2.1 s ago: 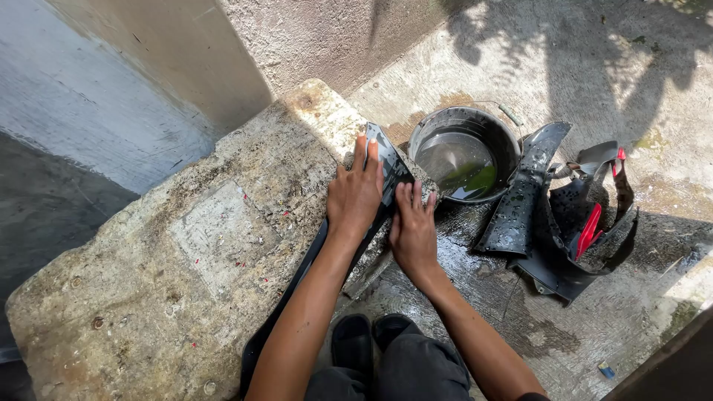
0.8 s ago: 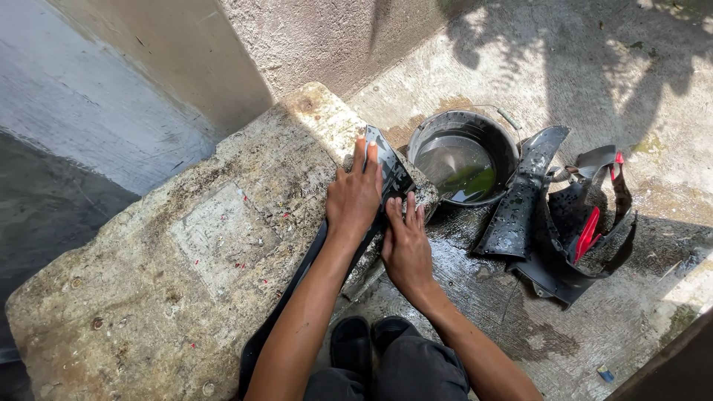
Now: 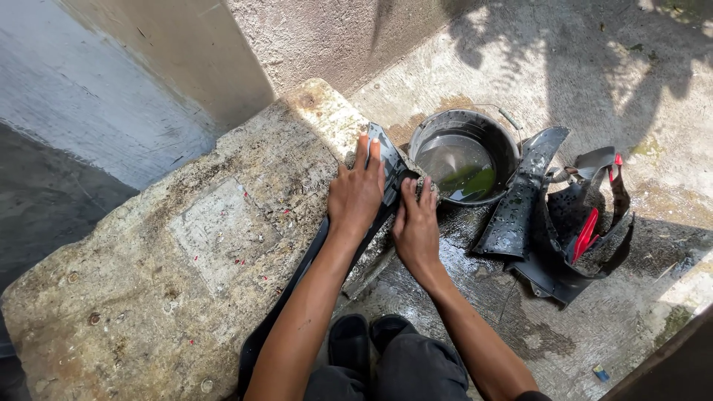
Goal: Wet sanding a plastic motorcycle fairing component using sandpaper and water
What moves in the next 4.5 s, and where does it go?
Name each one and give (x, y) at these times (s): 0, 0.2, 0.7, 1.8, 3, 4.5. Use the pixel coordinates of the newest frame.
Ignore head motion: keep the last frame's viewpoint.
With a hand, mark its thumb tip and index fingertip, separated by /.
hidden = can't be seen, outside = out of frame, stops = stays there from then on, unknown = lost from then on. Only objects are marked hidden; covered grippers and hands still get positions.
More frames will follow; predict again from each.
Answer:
long black plastic fairing panel: (317, 244) (317, 244) (317, 245) (318, 244) (318, 245) (343, 280)
dark piece of sandpaper: (409, 178) (409, 178) (409, 177) (411, 174) (408, 176) (458, 191)
left hand: (382, 164)/(372, 159) (381, 167)/(371, 148) (382, 165)/(370, 161) (383, 164)/(371, 159) (383, 166)/(371, 161) (389, 238)/(365, 171)
right hand: (404, 206)/(402, 182) (401, 212)/(397, 189) (405, 205)/(404, 181) (408, 200)/(406, 179) (407, 201)/(405, 180) (470, 171)/(472, 173)

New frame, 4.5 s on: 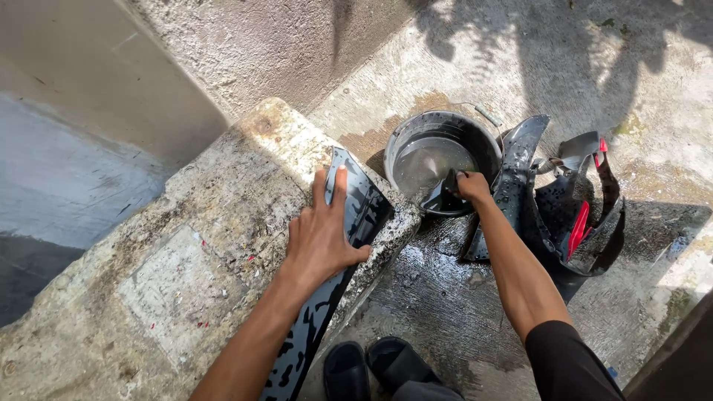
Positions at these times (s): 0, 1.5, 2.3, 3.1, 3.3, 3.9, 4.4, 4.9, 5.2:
long black plastic fairing panel: (323, 295) (275, 267) (313, 277) (307, 278) (317, 284) (335, 265) (308, 257) (300, 259) (301, 267)
dark piece of sandpaper: (444, 194) (359, 168) (398, 154) (453, 181) (453, 181) (444, 181) (434, 189) (428, 195) (406, 195)
left hand: (368, 249)/(340, 184) (341, 250)/(327, 185) (350, 243)/(323, 181) (344, 251)/(309, 188) (351, 262)/(309, 199) (357, 277)/(312, 216) (372, 232)/(338, 159) (372, 235)/(347, 167) (376, 233)/(352, 170)
right hand: (454, 174)/(457, 175) (353, 200)/(360, 168) (389, 176)/(392, 145) (448, 180)/(446, 176) (444, 184)/(453, 178) (439, 187)/(443, 179) (421, 188)/(427, 180) (423, 192)/(420, 184) (400, 205)/(401, 192)

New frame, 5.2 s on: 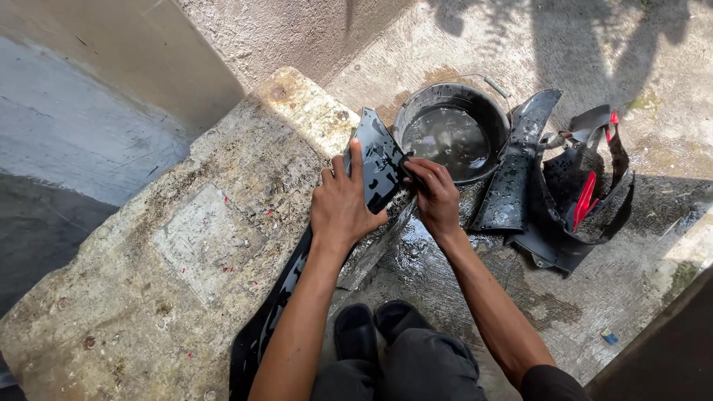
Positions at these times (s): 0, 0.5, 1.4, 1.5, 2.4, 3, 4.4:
dark piece of sandpaper: (410, 167) (410, 169) (411, 168) (408, 169) (411, 166) (413, 165) (399, 194)
right hand: (404, 177)/(405, 164) (412, 172)/(406, 169) (417, 171)/(406, 167) (414, 173)/(403, 169) (535, 158)/(534, 157) (412, 179)/(406, 164) (406, 191)/(394, 183)

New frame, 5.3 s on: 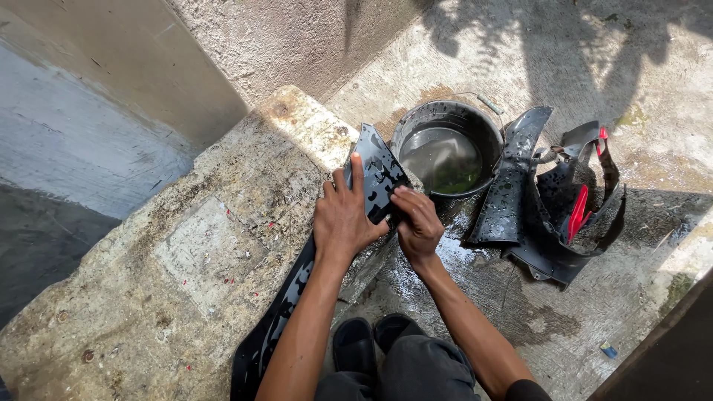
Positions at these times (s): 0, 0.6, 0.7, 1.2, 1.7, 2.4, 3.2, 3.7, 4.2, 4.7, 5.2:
dark piece of sandpaper: (397, 206) (398, 202) (408, 177) (407, 176) (404, 194) (408, 185) (397, 204) (394, 197) (400, 187) (395, 192) (396, 192)
right hand: (405, 203)/(393, 194) (405, 198)/(392, 192) (417, 186)/(403, 178) (418, 186)/(404, 175) (413, 199)/(396, 187) (410, 191)/(401, 183) (401, 183)/(406, 188) (399, 177)/(405, 186) (406, 171)/(411, 181) (402, 174)/(409, 184) (401, 177)/(407, 188)

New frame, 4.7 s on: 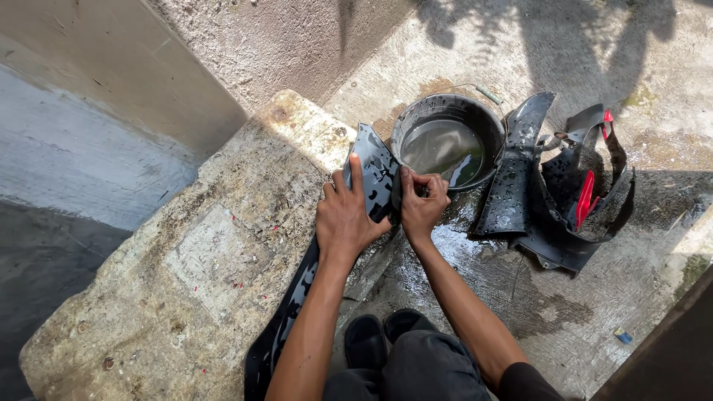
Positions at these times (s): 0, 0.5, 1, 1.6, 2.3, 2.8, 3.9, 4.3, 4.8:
dark piece of sandpaper: (397, 190) (398, 190) (396, 194) (394, 207) (402, 189) (400, 193) (395, 203) (392, 205) (394, 199)
right hand: (403, 172)/(410, 182) (402, 175)/(408, 185) (401, 179)/(407, 188) (399, 190)/(404, 200) (407, 174)/(411, 186) (405, 176)/(409, 187) (400, 183)/(404, 194) (398, 186)/(402, 198) (400, 181)/(404, 191)

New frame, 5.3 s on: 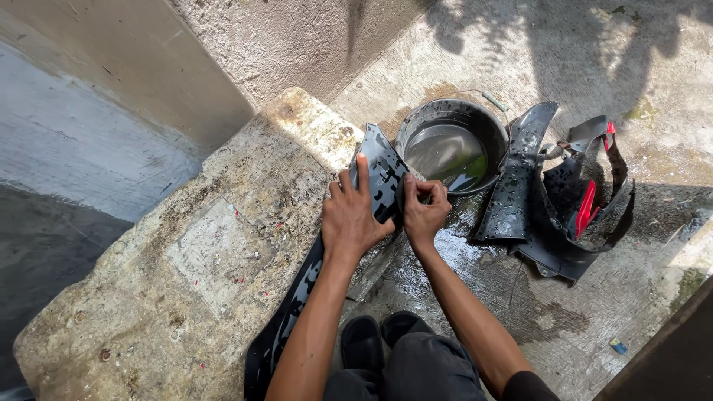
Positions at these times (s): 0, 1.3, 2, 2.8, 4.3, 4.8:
dark piece of sandpaper: (401, 194) (403, 197) (397, 207) (408, 191) (398, 208) (398, 209)

